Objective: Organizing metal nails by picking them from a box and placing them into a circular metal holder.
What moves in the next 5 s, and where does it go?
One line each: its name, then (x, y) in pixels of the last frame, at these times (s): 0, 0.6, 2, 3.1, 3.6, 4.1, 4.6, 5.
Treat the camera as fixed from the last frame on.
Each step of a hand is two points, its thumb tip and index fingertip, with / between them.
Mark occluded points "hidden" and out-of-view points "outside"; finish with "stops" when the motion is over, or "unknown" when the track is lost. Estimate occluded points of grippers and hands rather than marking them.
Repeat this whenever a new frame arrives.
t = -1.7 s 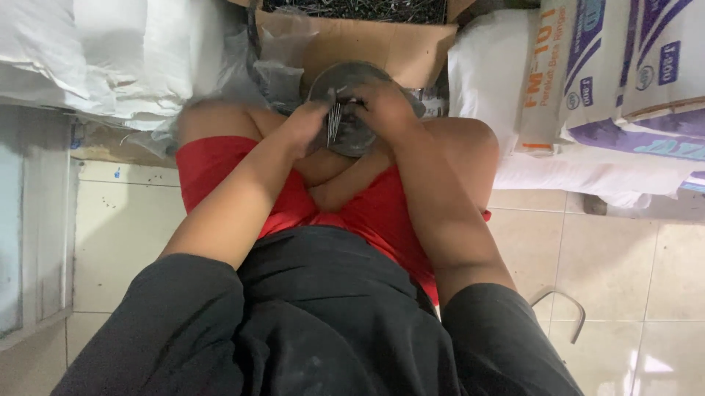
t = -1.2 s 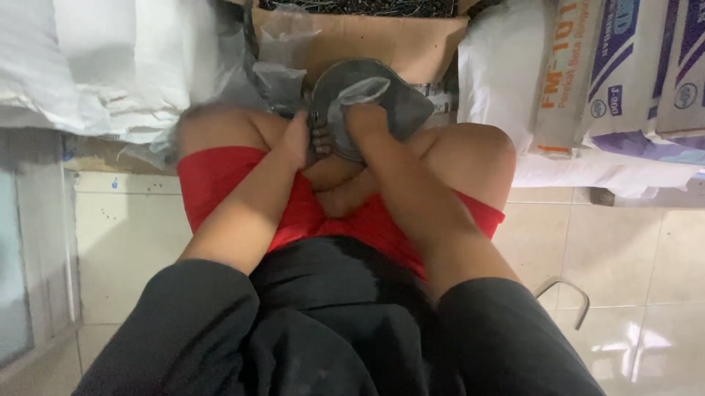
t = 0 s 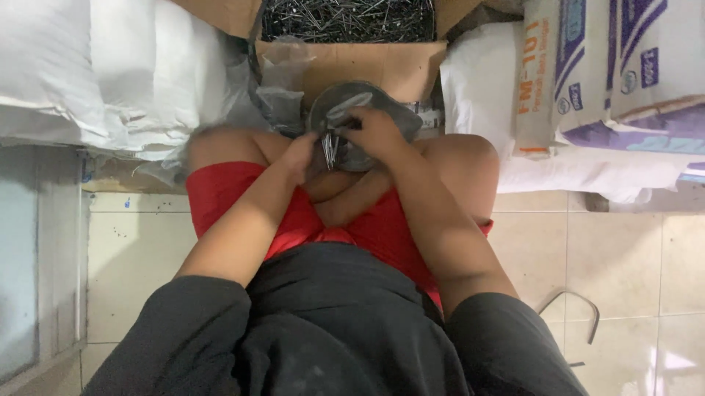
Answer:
bundle of metal nails: (329, 148) (329, 157) (316, 152) (315, 150) (314, 151) (313, 105) (285, 105) (308, 112)
small handful of metal nails: hidden hidden hidden hidden (390, 10) (368, 67) (362, 101) (358, 106)
left hand: (334, 122)/(339, 132) (317, 134)/(331, 142) (316, 127)/(322, 146) (314, 122)/(322, 147) (315, 122)/(324, 147) (334, 97)/(333, 100) (295, 92)/(306, 114) (317, 100)/(325, 115)
right hand: (344, 132)/(347, 119) (330, 184)/(325, 124) (363, 42)/(368, 30) (368, 41)/(366, 41) (385, 7)/(389, 3) (372, 61)/(372, 67) (363, 105)/(360, 114) (357, 108)/(354, 118)

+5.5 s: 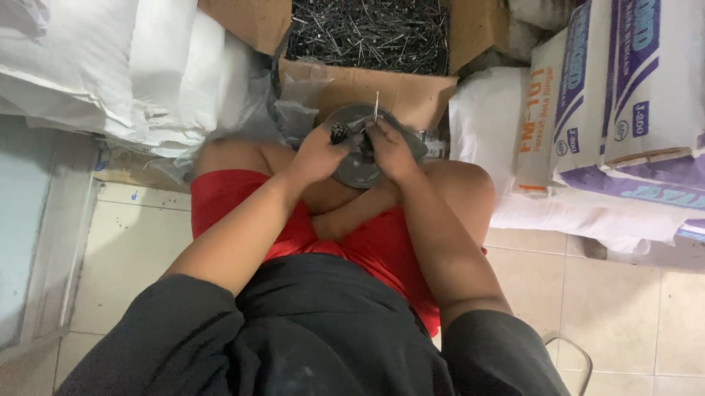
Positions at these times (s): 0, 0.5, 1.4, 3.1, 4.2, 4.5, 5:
bundle of metal nails: (338, 133) (338, 130) (335, 142) (341, 151) (339, 155) (341, 154) (325, 131)
small handful of metal nails: (371, 121) (365, 111) (347, 146) hidden hidden hidden hidden
left hand: (361, 128)/(357, 138) (357, 127)/(353, 137) (347, 127)/(352, 137) (339, 150)/(344, 148) (340, 121)/(339, 144) (334, 119)/(349, 141) (325, 102)/(328, 121)
right hand: (374, 123)/(360, 131) (369, 117)/(367, 129) (368, 138)/(349, 134) (343, 169)/(344, 116) (343, 181)/(341, 122) (342, 176)/(340, 127) (390, 91)/(395, 65)

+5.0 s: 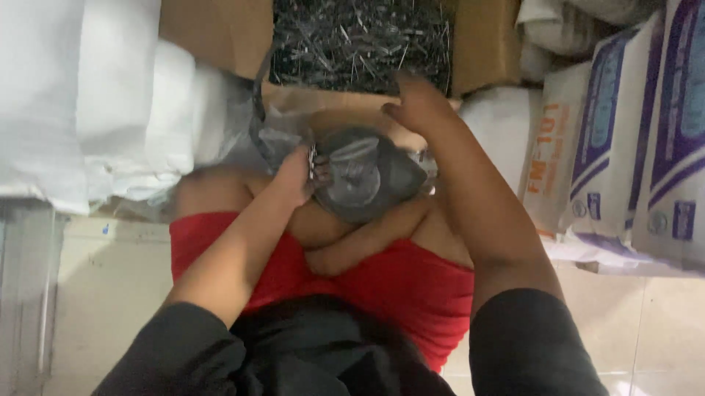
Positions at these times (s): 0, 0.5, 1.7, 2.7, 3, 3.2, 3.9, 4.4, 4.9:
bundle of metal nails: (313, 165) (330, 159) (316, 164) (324, 165) (325, 177) (318, 184) (332, 184) (335, 190) (333, 193)
small handful of metal nails: hidden hidden (405, 39) (376, 131) (364, 154) (362, 158) (354, 175) (356, 167) (376, 146)
left hand: (312, 132)/(316, 152) (343, 122)/(332, 130) (320, 136)/(324, 147) (341, 172)/(338, 170) (346, 184)/(349, 183) (340, 175)/(341, 197) (351, 183)/(349, 193) (354, 185)/(349, 191) (349, 171)/(348, 180)
right hand: (386, 113)/(390, 81) (371, 82)/(378, 66) (398, 53)/(406, 38) (385, 132)/(390, 125) (372, 164)/(377, 159) (369, 168)/(374, 163) (363, 174)/(372, 163) (368, 170)/(372, 162) (380, 152)/(384, 147)

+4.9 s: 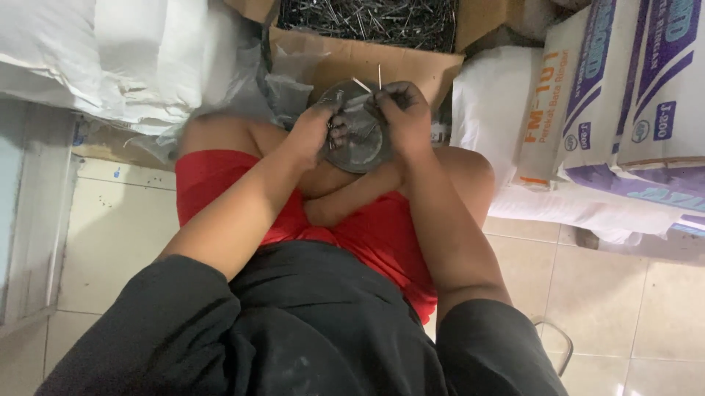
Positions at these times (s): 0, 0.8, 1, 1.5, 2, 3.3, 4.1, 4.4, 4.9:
bundle of metal nails: (333, 126) (325, 101) (327, 104) (329, 125) (337, 141) (332, 123) (337, 121) (342, 111) (348, 102)
small handful of metal nails: (374, 89) (351, 104) (344, 109) hidden hidden hidden hidden hidden hidden
left hand: (348, 105)/(347, 115) (335, 91)/(334, 93) (343, 97)/(335, 92) (331, 109)/(344, 120) (345, 113)/(348, 124) (355, 121)/(347, 126) (350, 115)/(346, 120) (348, 107)/(355, 100) (358, 98)/(361, 101)
right hand: (378, 93)/(382, 92) (355, 111)/(361, 106) (347, 117)/(353, 111) (331, 142)/(359, 88) (334, 163)/(335, 97) (352, 114)/(359, 94) (362, 103)/(362, 105) (389, 95)/(381, 91) (407, 88)/(396, 90)

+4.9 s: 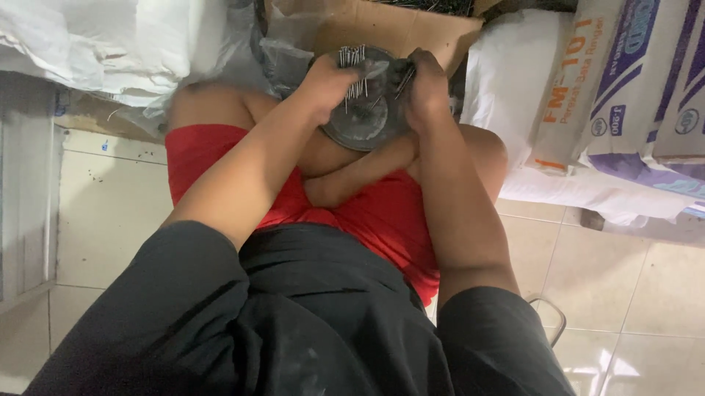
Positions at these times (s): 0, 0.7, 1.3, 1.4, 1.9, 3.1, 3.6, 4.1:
bundle of metal nails: (352, 72) (335, 91) (312, 86) (308, 93) (322, 85) (348, 90) (345, 101) (337, 91)
small clear plastic bag: (372, 79) (372, 79) (372, 79) (372, 79) (363, 67) (367, 93) (369, 94) (363, 86)
left hand: (365, 67)/(367, 70) (338, 68)/(347, 75) (313, 89)/(315, 83) (313, 94)/(315, 90) (336, 96)/(330, 79) (357, 105)/(354, 109) (355, 99)/(353, 108) (353, 94)/(346, 97)
right hand: (420, 56)/(407, 58) (431, 46)/(417, 49) (413, 98)/(409, 87) (408, 100)/(408, 94) (375, 62)/(386, 65) (384, 92)/(390, 96) (394, 97)/(392, 103) (384, 89)/(384, 94)

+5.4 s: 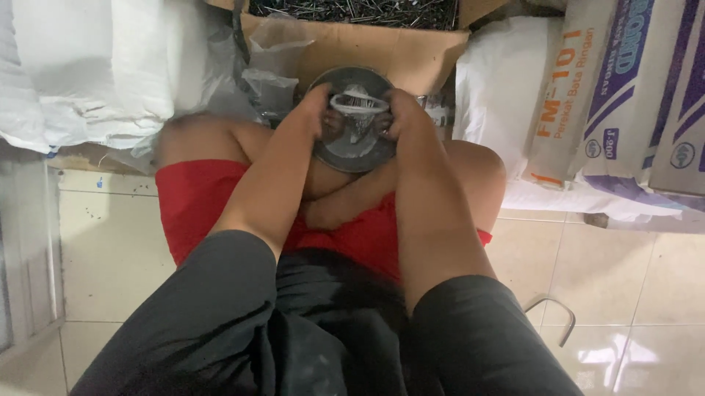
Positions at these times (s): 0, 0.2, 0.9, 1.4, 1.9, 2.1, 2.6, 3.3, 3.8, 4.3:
bundle of metal nails: (328, 110) (330, 111) (342, 105) (342, 100) (336, 95) (340, 101) (338, 101) (345, 103) (337, 97) (312, 108)
left hand: (335, 88)/(338, 99) (339, 92)/(338, 105) (338, 107)/(328, 87) (337, 95)/(338, 86) (333, 101)/(328, 96) (338, 109)/(330, 108) (337, 102)/(331, 107) (339, 101)/(334, 104) (334, 99)/(329, 102) (315, 91)/(320, 102)
right hand: (385, 96)/(383, 101) (371, 104)/(375, 104) (374, 107)/(379, 107) (371, 114)/(377, 114) (376, 87)/(387, 90) (374, 95)/(382, 96) (365, 100)/(371, 97) (372, 102)/(376, 105) (378, 87)/(386, 86) (354, 121)/(365, 68)

